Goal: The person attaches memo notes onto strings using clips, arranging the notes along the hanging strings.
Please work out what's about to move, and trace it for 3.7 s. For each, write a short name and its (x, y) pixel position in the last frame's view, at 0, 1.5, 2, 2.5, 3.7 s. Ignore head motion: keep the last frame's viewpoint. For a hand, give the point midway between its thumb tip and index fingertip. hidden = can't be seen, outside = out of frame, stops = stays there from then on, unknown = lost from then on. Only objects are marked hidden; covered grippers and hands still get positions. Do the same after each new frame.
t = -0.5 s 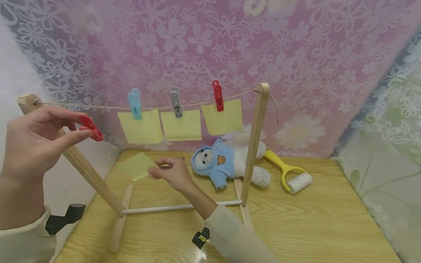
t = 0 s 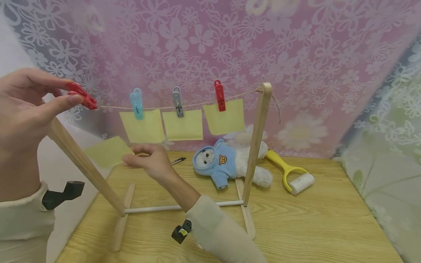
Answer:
red plastic clothespin: (83, 96) (88, 105) (89, 105) (94, 104) (96, 104)
yellow memo note: (109, 152) (100, 129) (99, 129) (103, 129) (102, 130)
left hand: (81, 91) (88, 98) (90, 98) (93, 99) (84, 96)
right hand: (131, 156) (123, 129) (122, 131) (124, 132) (149, 158)

